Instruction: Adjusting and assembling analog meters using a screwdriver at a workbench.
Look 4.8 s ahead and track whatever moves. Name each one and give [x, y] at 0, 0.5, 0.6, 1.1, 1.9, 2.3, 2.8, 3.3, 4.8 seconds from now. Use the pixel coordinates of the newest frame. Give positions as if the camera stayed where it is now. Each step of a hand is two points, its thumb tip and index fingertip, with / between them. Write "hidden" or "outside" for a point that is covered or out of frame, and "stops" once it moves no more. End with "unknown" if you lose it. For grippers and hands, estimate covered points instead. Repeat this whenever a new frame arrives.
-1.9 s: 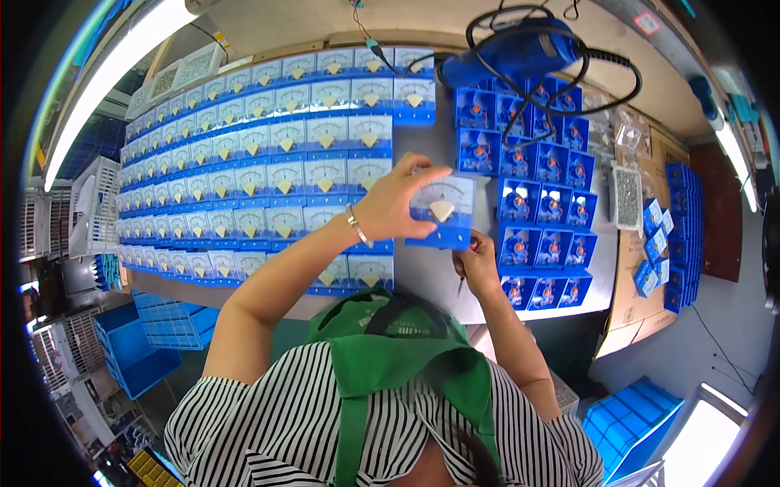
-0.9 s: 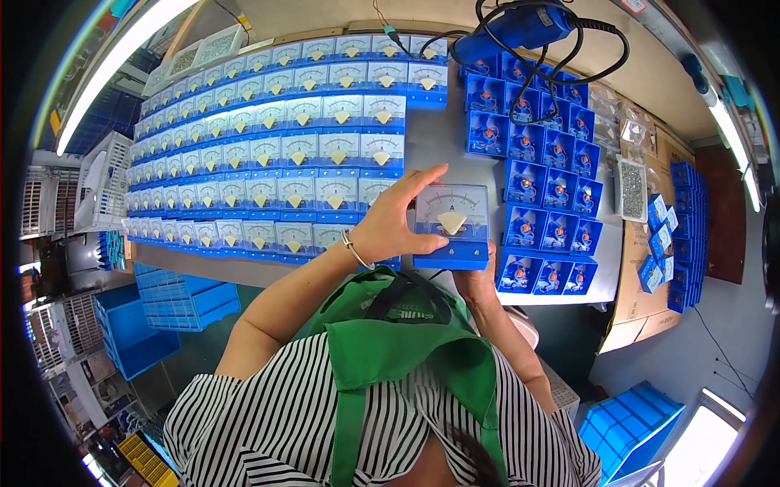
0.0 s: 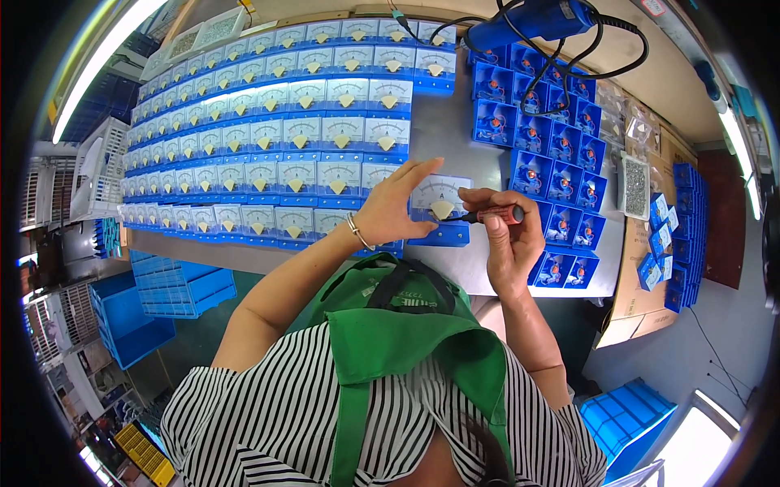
blue analog meter with clear cover: [439, 211] [441, 223] [442, 224] [433, 219] [432, 219] [432, 219] [432, 219] [455, 194] [495, 165]
blue analog meter with clear cover: [434, 71] [434, 71] [434, 71] [434, 71] [434, 71] [434, 71] [434, 71] [434, 71] [461, 220]
red-handled screwdriver: [485, 215] [490, 229] [490, 231] [439, 239] [463, 229] [466, 233] [472, 227] [481, 241] hidden
left hand: [430, 226]/[441, 161] [431, 238]/[449, 172] [430, 239]/[448, 172] [423, 235]/[442, 173] [423, 237]/[436, 173] [422, 235]/[435, 173] [423, 235]/[435, 174] [442, 215]/[454, 158] [444, 237]/[460, 160]
right hand: [489, 217]/[493, 197] [491, 234]/[497, 210] [492, 236]/[496, 211] [457, 268]/[447, 240] [450, 238]/[468, 217] [464, 245]/[469, 225] [471, 232]/[477, 215] [481, 196]/[475, 196] [463, 233]/[460, 221]

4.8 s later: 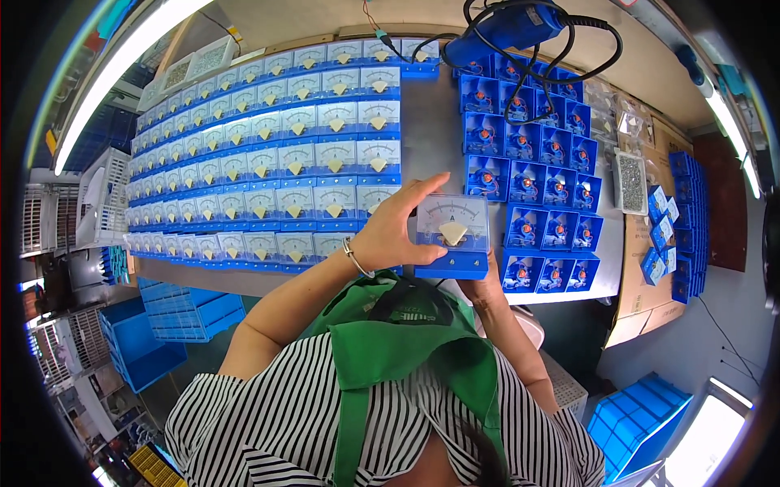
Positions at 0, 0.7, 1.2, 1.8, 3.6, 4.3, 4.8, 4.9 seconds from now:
blue analog meter with clear cover: [452, 236] [454, 226] [452, 218] [432, 229] [427, 233] [430, 242] stops
red-handled screwdriver: hidden hidden hidden [489, 233] [463, 237] [477, 254] [477, 253] [497, 256]
left hand: [437, 254]/[448, 177] [441, 251]/[437, 172] [440, 242]/[431, 168] [423, 246]/[428, 181] [421, 252]/[427, 190] [421, 258]/[425, 195] [422, 260]/[428, 199] [423, 256]/[433, 198]
right hand: [458, 247]/[454, 236] [462, 245]/[456, 244] [462, 241]/[455, 238] [491, 233]/[502, 210] [447, 245]/[469, 225] [470, 257]/[486, 241] [475, 255]/[486, 241] [502, 252]/[509, 243]

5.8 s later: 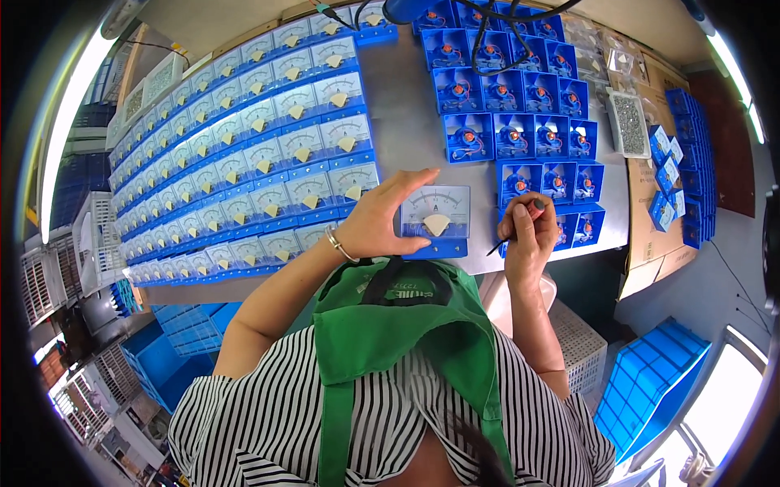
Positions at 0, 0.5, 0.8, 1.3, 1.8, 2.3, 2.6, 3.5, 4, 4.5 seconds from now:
blue analog meter with clear cover: [435, 220] [430, 228] [470, 201] [478, 192] [475, 186] stops
blue analog meter with clear cover: [373, 23] [373, 23] [373, 23] [373, 23] [401, 65] [419, 223] [416, 246] [393, 230] [404, 244] [403, 249]
red-handled screwdriver: [516, 229] [483, 265] [470, 207] [472, 209] [469, 211] [434, 269] [441, 257] [458, 225] [455, 241] [441, 275]
left hand: [422, 243]/[435, 172] [415, 253]/[425, 179] [405, 211]/[409, 160] [395, 83]/[402, 51] [397, 82]/[398, 45] [416, 241]/[412, 156] [413, 258]/[413, 172] [399, 238]/[393, 166] [409, 249]/[407, 179] [406, 256]/[409, 186]
right hand: [518, 206]/[520, 203] [473, 218]/[469, 220] [454, 205]/[463, 207] [463, 210]/[468, 194] [456, 209]/[457, 196] [436, 228]/[431, 216] [434, 242]/[429, 228] [447, 230]/[448, 215] [454, 247]/[463, 221] [441, 284]/[421, 267]

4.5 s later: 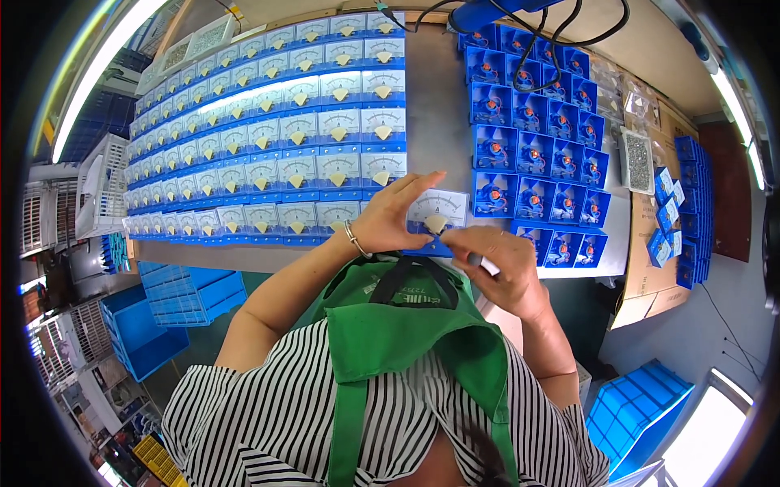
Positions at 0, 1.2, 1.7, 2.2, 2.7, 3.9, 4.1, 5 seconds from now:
blue analog meter with clear cover: [435, 222] [430, 221] [432, 224] [438, 231] [429, 235] [397, 235] [400, 235] [386, 218]
red-handled screwdriver: [467, 252] [459, 240] [473, 237] [477, 235] [472, 274] hidden hidden [454, 217]
left hand: [427, 241]/[443, 174] [423, 243]/[439, 179] [425, 243]/[436, 177] [431, 248]/[436, 182] [425, 255]/[427, 182] [389, 252]/[405, 171] [392, 253]/[405, 169] [387, 233]/[395, 164]
right hand: [464, 264]/[451, 239] [443, 250]/[465, 228] [468, 244]/[476, 226] [477, 240]/[483, 223] [467, 230]/[459, 245] [417, 247]/[413, 234] [418, 247]/[417, 233] [444, 218]/[453, 199]

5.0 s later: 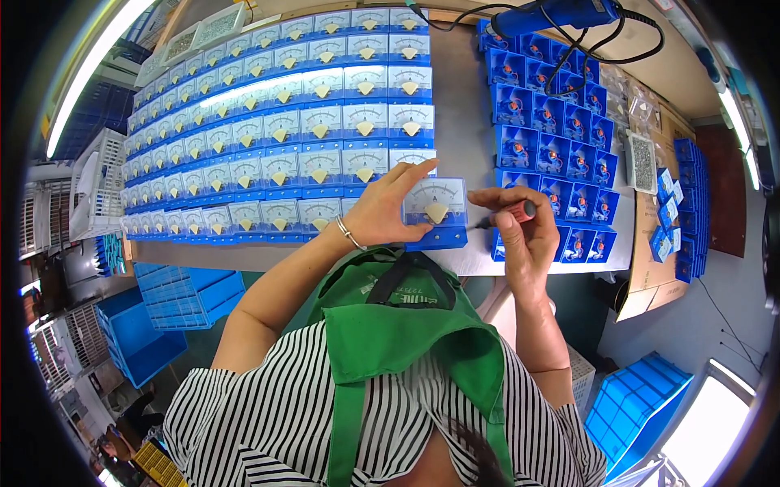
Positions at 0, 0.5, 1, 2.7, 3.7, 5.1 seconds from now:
blue analog meter with clear cover: [435, 214] [435, 213] [431, 218] [373, 234] [385, 221] [422, 212]
red-handled screwdriver: [505, 215] [488, 217] [467, 238] [435, 214] hidden hidden
left hand: [425, 229]/[437, 161] [426, 232]/[439, 162] [424, 238]/[435, 166] [392, 241]/[369, 178] [397, 237]/[362, 164] [420, 235]/[398, 155]
right hand: [497, 216]/[502, 197] [473, 216]/[496, 199] [453, 248]/[461, 218] [441, 207]/[444, 195] [425, 207]/[416, 209] [441, 229]/[437, 224]

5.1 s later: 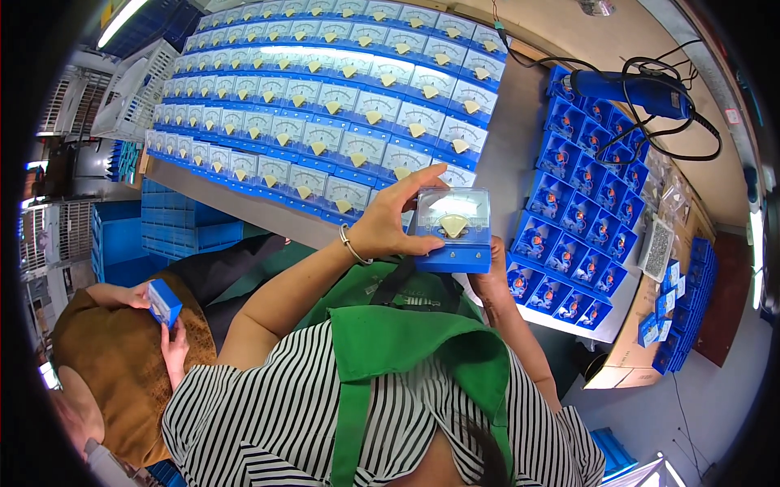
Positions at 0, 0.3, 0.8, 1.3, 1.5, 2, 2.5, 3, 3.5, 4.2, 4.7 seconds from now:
blue analog meter with clear cover: [452, 230] [453, 227] [492, 171] [532, 82] [538, 71] [544, 75] stops
blue analog meter with clear cover: [456, 179] [456, 179] [456, 179] [456, 179] [456, 179] [462, 194] [494, 244] [506, 260] [510, 259] [496, 253] [472, 250]
red-handled screwdriver: hidden hidden [516, 211] [536, 111] [539, 86] [516, 238] [481, 288] [482, 298] hidden hidden [520, 261]
left hand: [439, 248]/[443, 168] [438, 245]/[443, 168] [449, 205]/[452, 148] [411, 234]/[418, 203] [417, 222]/[427, 189] [444, 204]/[462, 167] [476, 256]/[494, 194] [486, 272]/[507, 210] [487, 271]/[508, 205] [476, 266]/[496, 199] [454, 257]/[478, 196]
right hand: [457, 249]/[455, 244] [457, 245]/[455, 241] [500, 190]/[497, 193] [519, 92]/[524, 93] [527, 87]/[534, 82] [505, 227]/[500, 221] [489, 252]/[486, 251] [500, 260]/[498, 253] [495, 269]/[497, 259] [490, 263]/[490, 254] [516, 264]/[528, 244]

